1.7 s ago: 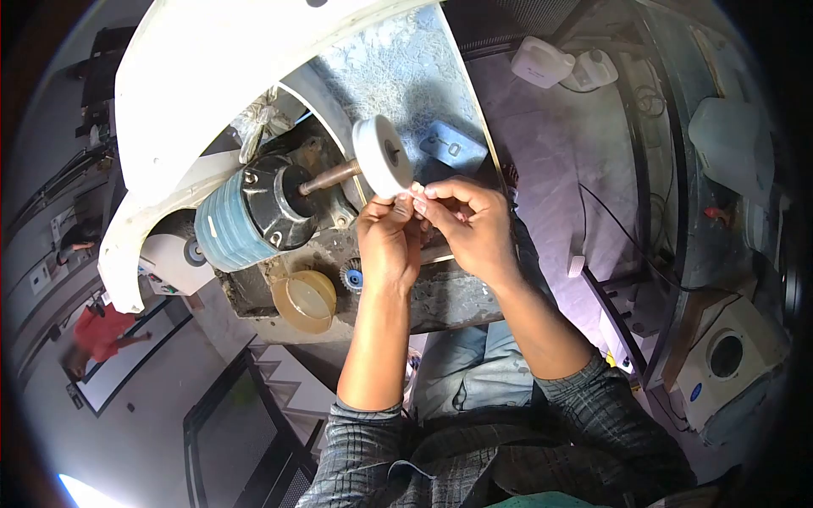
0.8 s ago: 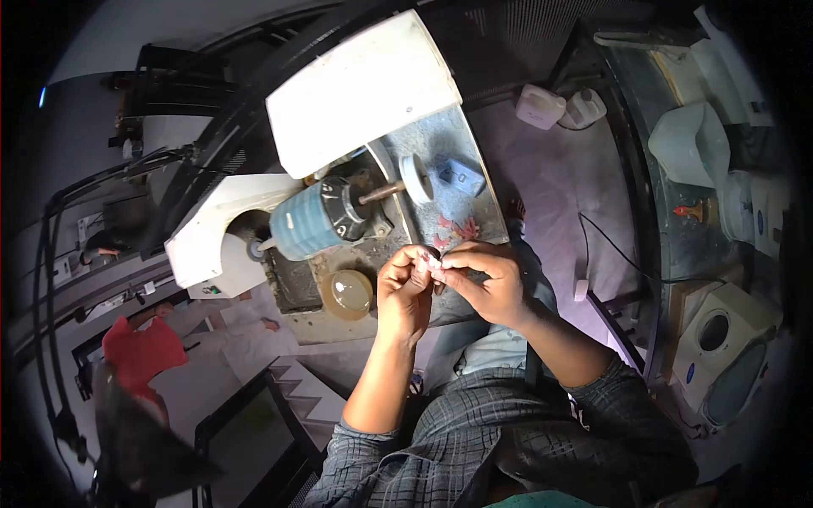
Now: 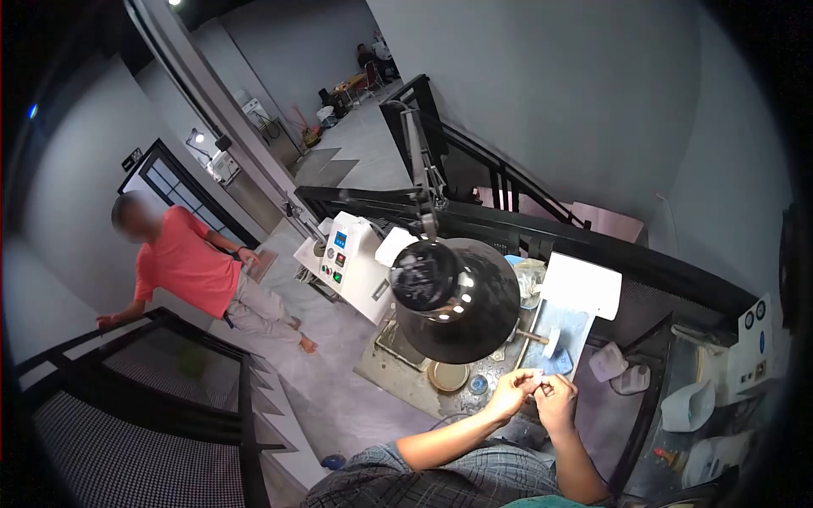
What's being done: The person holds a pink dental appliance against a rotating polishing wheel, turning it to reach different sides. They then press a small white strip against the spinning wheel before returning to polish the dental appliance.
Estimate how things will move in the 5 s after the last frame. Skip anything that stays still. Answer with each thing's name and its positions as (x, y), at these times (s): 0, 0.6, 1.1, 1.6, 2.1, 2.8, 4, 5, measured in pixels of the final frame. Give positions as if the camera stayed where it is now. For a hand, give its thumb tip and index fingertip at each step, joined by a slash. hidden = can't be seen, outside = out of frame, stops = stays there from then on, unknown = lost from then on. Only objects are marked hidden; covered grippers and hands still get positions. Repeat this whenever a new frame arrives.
pink dental appliance: (541, 380) (535, 377) (538, 379) (547, 361) (539, 375) (544, 361) stops
left hand: (537, 375)/(542, 369) (528, 367)/(537, 369) (529, 367)/(535, 369) (538, 353)/(545, 351) (533, 366)/(538, 364) (537, 356)/(543, 355) stops
right hand: (540, 382)/(544, 383) (536, 381)/(540, 374) (538, 379)/(541, 376) (551, 359)/(551, 354) (546, 369)/(545, 369) (551, 358)/(549, 358) stops

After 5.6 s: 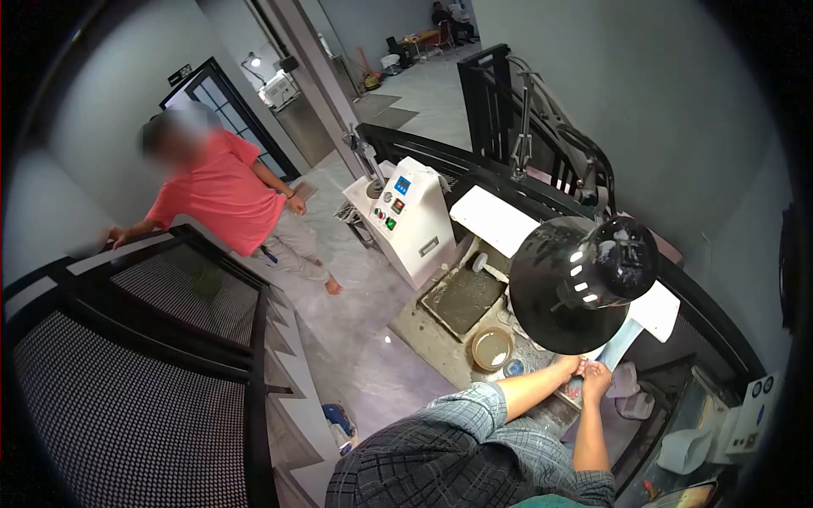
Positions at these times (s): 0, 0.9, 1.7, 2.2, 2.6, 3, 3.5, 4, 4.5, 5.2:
pink dental appliance: (586, 364) (585, 363) (574, 386) (573, 386) (572, 385) (572, 386) (570, 381) (574, 388) (575, 388) (581, 370)
left hand: (580, 346)/(586, 355) (579, 356)/(583, 358) (567, 367)/(567, 371) (566, 366)/(566, 370) (566, 366)/(566, 370) (568, 368)/(567, 371) (559, 369)/(555, 369) (569, 371)/(568, 371) (575, 356)/(574, 350) (581, 371)/(580, 370)
right hand: (588, 362)/(588, 360) (587, 361)/(588, 362) (574, 384)/(576, 380) (575, 386)/(577, 382) (575, 386)/(577, 381) (576, 388)/(578, 382) (573, 384)/(576, 384) (577, 390)/(578, 387) (577, 391)/(577, 389) (584, 380)/(587, 370)

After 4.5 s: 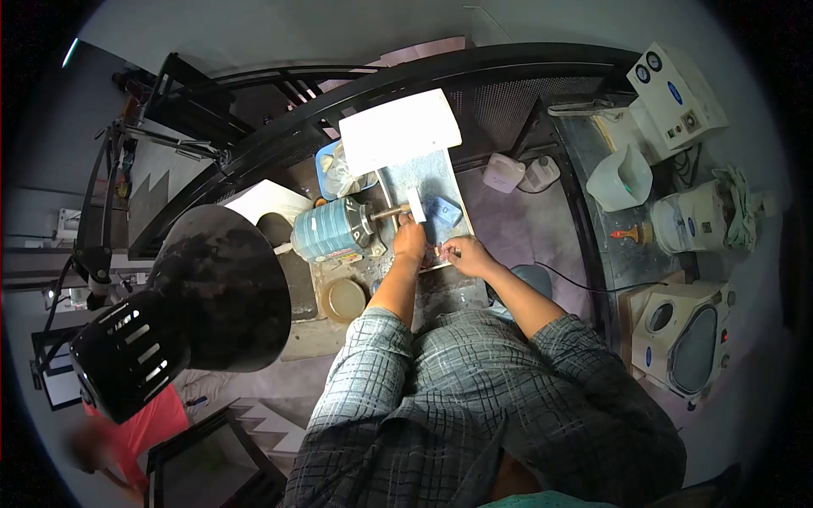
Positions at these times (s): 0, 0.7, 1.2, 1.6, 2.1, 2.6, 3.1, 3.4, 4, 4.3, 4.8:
pink dental appliance: (442, 251) (424, 240) (422, 238) (421, 226) (422, 226) (421, 225) (416, 228) (398, 246) (385, 275) (385, 288) (385, 292)
left hand: (415, 225)/(411, 221) (425, 241)/(422, 240) (416, 234)/(420, 235) (414, 220)/(418, 222) (416, 216)/(420, 221) (418, 220)/(417, 219) (411, 224)/(411, 223) (391, 245)/(392, 246) (371, 279)/(374, 275) (369, 293)/(370, 287) (369, 298)/(370, 292)
right hand: (448, 251)/(446, 249) (435, 244)/(429, 232) (427, 236)/(424, 232) (426, 224)/(426, 227) (425, 223)/(426, 225) (425, 226)/(426, 230) (423, 227)/(424, 231) (413, 245)/(411, 242) (406, 275)/(396, 268) (408, 286)/(401, 279) (410, 291)/(402, 286)

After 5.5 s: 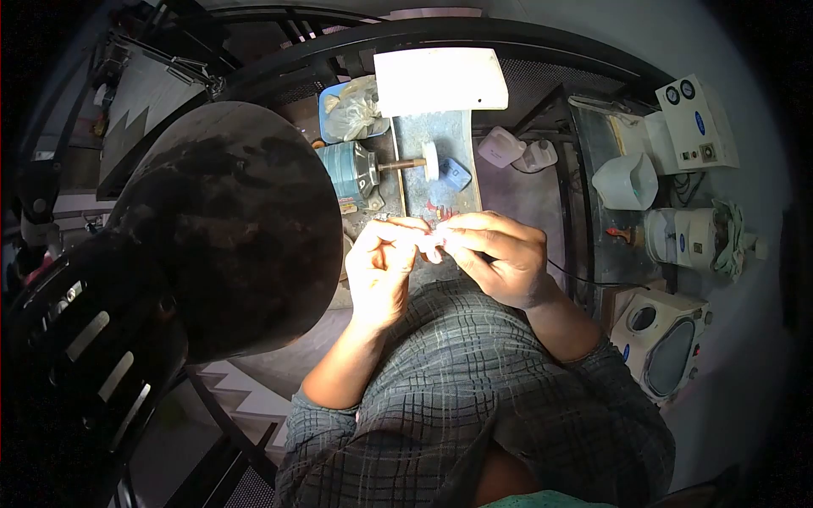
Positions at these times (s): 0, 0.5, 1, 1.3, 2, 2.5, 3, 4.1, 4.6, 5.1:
pink dental appliance: (434, 236) (433, 203) (432, 186) (431, 186) (433, 187) (432, 186) (435, 186) stops
left hand: (412, 243)/(415, 232) (425, 194)/(428, 194) (424, 179)/(429, 179) (423, 179)/(429, 180) (426, 180)/(432, 180) stops
right hand: (458, 241)/(454, 232) (440, 209)/(437, 203) (434, 187)/(433, 192) (435, 186)/(433, 192) (437, 184)/(436, 185) (438, 189)/(435, 186) (438, 186)/(437, 184) (442, 180)/(439, 182) stops

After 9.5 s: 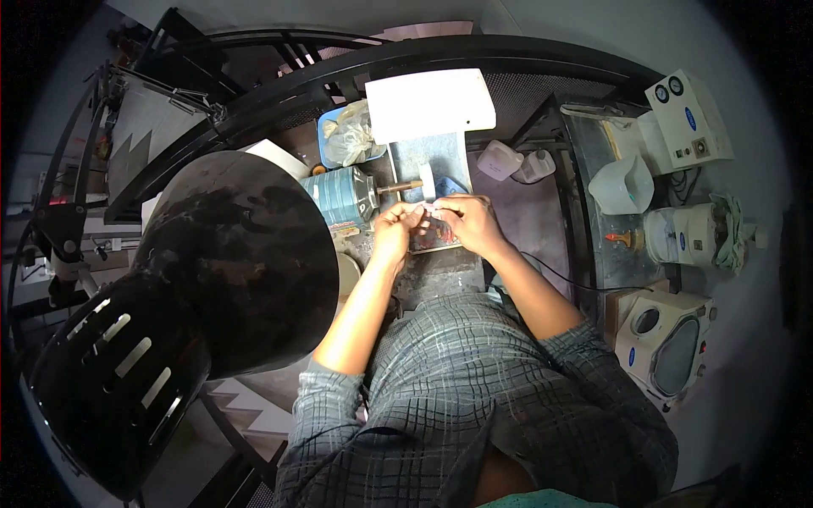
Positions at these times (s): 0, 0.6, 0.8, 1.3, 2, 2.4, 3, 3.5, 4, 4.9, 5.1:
pink dental appliance: (428, 207) (428, 237) (430, 246) (427, 273) (426, 266) (429, 261) (430, 259) (430, 254) (432, 218) (438, 202) (438, 204)
left hand: (419, 207)/(424, 205) (418, 238)/(418, 229) (417, 253)/(420, 244) (417, 278)/(414, 270) (419, 272)/(415, 254) (423, 271)/(420, 251) (423, 269)/(422, 254) (422, 266)/(422, 252) (426, 213)/(429, 215) (428, 200)/(433, 199) (427, 200)/(433, 199)
right hand: (444, 208)/(441, 201) (449, 238)/(444, 228) (450, 250)/(447, 236) unknown

